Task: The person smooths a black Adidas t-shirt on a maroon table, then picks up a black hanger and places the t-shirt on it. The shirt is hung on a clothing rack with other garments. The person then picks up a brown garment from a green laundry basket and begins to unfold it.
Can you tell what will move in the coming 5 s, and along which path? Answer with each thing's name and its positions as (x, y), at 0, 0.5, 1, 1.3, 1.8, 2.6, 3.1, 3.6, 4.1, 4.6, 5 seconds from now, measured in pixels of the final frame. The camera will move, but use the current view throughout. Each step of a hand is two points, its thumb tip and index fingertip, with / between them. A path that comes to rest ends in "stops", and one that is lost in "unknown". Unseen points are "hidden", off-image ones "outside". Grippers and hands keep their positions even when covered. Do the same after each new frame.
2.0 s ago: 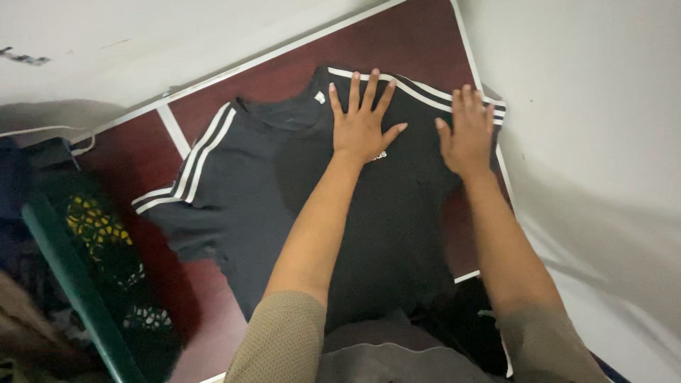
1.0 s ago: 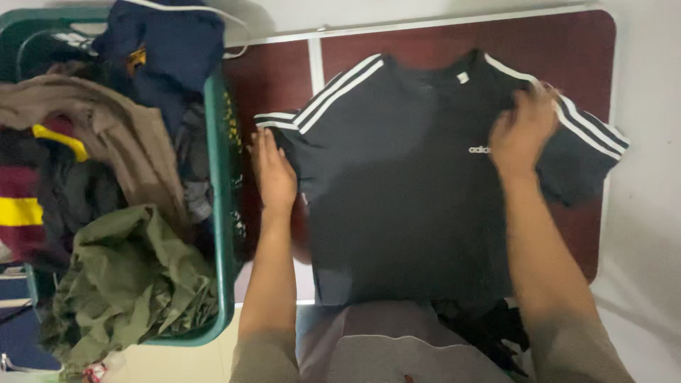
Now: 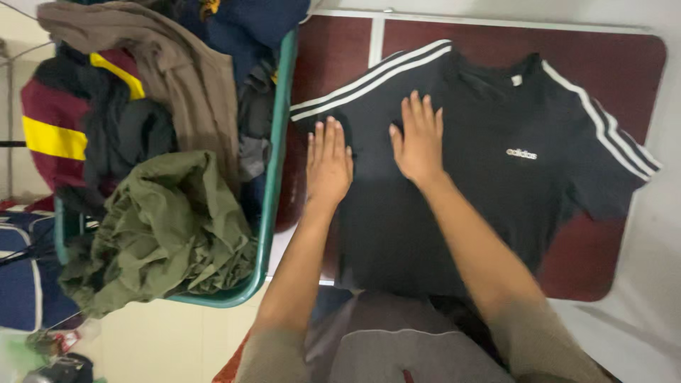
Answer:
black Adidas t-shirt: (452, 176) (452, 176) (463, 186) (467, 193) (477, 197) (480, 202) (475, 207) (471, 194) (471, 194) (472, 185) (465, 162)
left hand: (349, 150)/(336, 123) (371, 177)/(366, 148) (365, 221)/(350, 218) (353, 224)/(343, 216) (437, 271)/(437, 238) (350, 286)/(341, 286) (367, 282)/(348, 268) (418, 249)/(412, 214) (402, 131)/(394, 116) (422, 63)/(422, 58) (424, 12)/(423, 8)
right hand: (393, 129)/(407, 100) (517, 202)/(542, 185) (558, 244)/(567, 248) (568, 252)/(584, 254) (497, 256)/(518, 238) (595, 243)/(596, 248) (588, 256)/(601, 257) (506, 243)/(535, 227) (560, 149)/(572, 139) (600, 81)/(603, 80) (632, 50)/(639, 46)

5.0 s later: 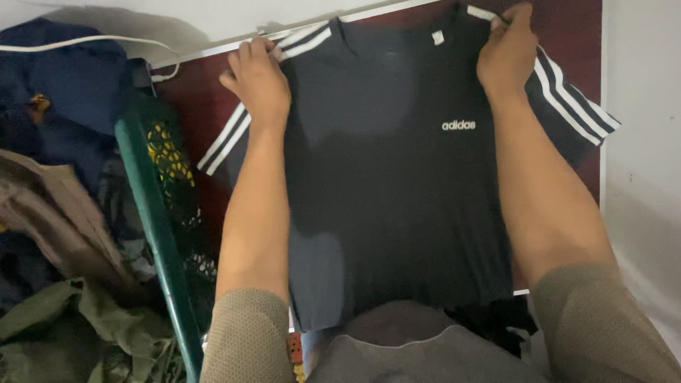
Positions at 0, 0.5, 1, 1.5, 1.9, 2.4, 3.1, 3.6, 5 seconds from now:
black Adidas t-shirt: (394, 168) (384, 158) (384, 158) (386, 177) (391, 189) (382, 213) stops
left hand: (273, 51)/(271, 47) (313, 91)/(293, 61) (327, 231)/(313, 200) (301, 306)/(283, 305) (291, 314)/(283, 312) (374, 312)/(367, 289) (372, 311)/(367, 286) (322, 301)/(305, 273) (333, 309)/(319, 283)
right hand: (501, 23)/(506, 17) (453, 64)/(470, 40) (454, 199)/(479, 171) (480, 267)/(507, 266) (505, 281)/(514, 279) (382, 306)/(383, 285) (376, 302)/(378, 277) (437, 266)/(454, 244) (392, 235)/(395, 207)

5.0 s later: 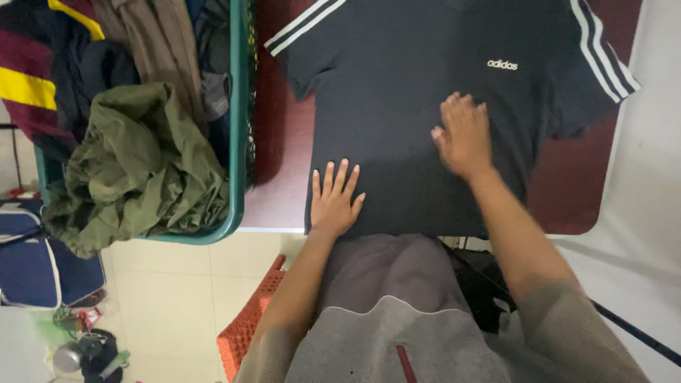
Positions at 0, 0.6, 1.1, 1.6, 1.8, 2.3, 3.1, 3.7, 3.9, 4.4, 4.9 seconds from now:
left hand: (363, 195)/(356, 166) (350, 202)/(341, 176) (348, 204)/(340, 184) (355, 229)/(351, 220) (353, 229)/(348, 224) (354, 231)/(348, 226) (346, 219)/(334, 212) (313, 190)/(306, 191) (312, 191)/(305, 189) (309, 190)/(300, 193) (368, 161)/(352, 135)
right hand: (437, 133)/(447, 103) (368, 230)/(358, 201) (506, 145)/(520, 135) (454, 204)/(460, 205) (459, 206)/(463, 209) (459, 219)/(463, 220) (499, 218)/(507, 221) (545, 196)/(548, 202) (529, 203)/(539, 211) (530, 205)/(540, 212) (570, 131)/(573, 140)

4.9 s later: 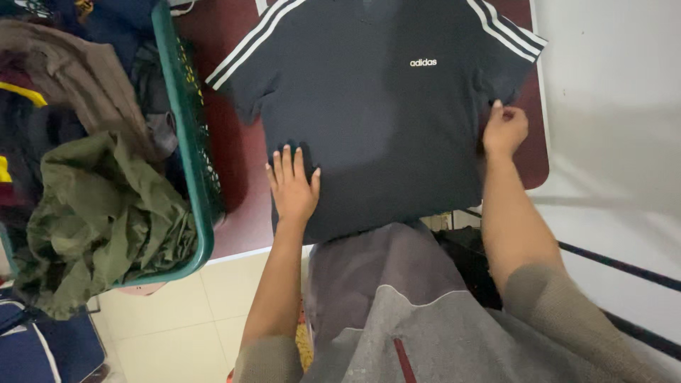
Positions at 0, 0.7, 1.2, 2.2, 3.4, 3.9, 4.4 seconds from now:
left hand: (317, 171)/(295, 150) (320, 129)/(296, 108) (333, 27)/outside (367, 109)/(361, 78) (314, 235)/(297, 214) (314, 212)/(304, 189) (306, 213)/(291, 189)
right hand: (498, 102)/(503, 110) (533, 62)/(538, 51) (494, 21)/outside (377, 112)/(381, 87) (316, 109)/(325, 69) (309, 226)/(298, 201) (422, 176)/(445, 157)

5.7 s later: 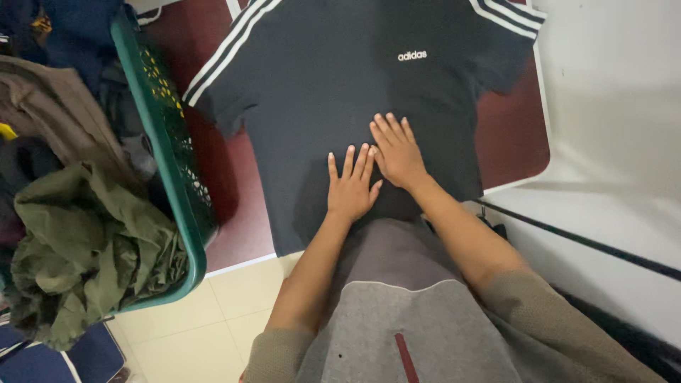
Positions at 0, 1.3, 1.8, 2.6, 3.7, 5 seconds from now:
left hand: (380, 182)/(371, 150) outside (251, 50)/(227, 24) (310, 112)/(294, 84) (296, 210)/(276, 186) (280, 252)/(270, 250)
right hand: (373, 149)/(374, 123) outside (470, 4)/outside (401, 85)/(412, 57) (424, 168)/(448, 143) (319, 236)/(306, 208)

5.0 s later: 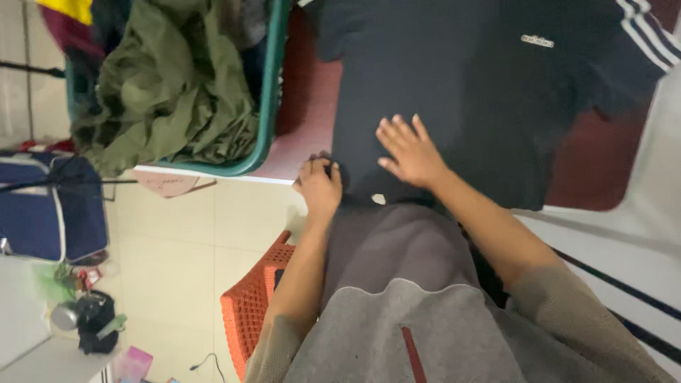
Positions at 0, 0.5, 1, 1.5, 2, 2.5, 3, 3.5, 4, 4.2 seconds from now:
left hand: (335, 168)/(326, 163) (320, 174)/(309, 163) (318, 175)/(313, 165) (320, 179)/(317, 167) (420, 162)/(425, 132) (391, 141)/(371, 110) (382, 120)/(369, 91) (442, 118)/(447, 89) (434, 61)/(431, 28) (399, 52)/(389, 21)
right hand: (382, 163)/(380, 131) (339, 141)/(341, 103) (373, 179)/(372, 151) (506, 175)/(533, 161) (436, 155)/(448, 130) (480, 134)/(504, 112) (499, 114)/(526, 91) (444, 116)/(451, 90) (490, 55)/(515, 23) (528, 55)/(555, 28)

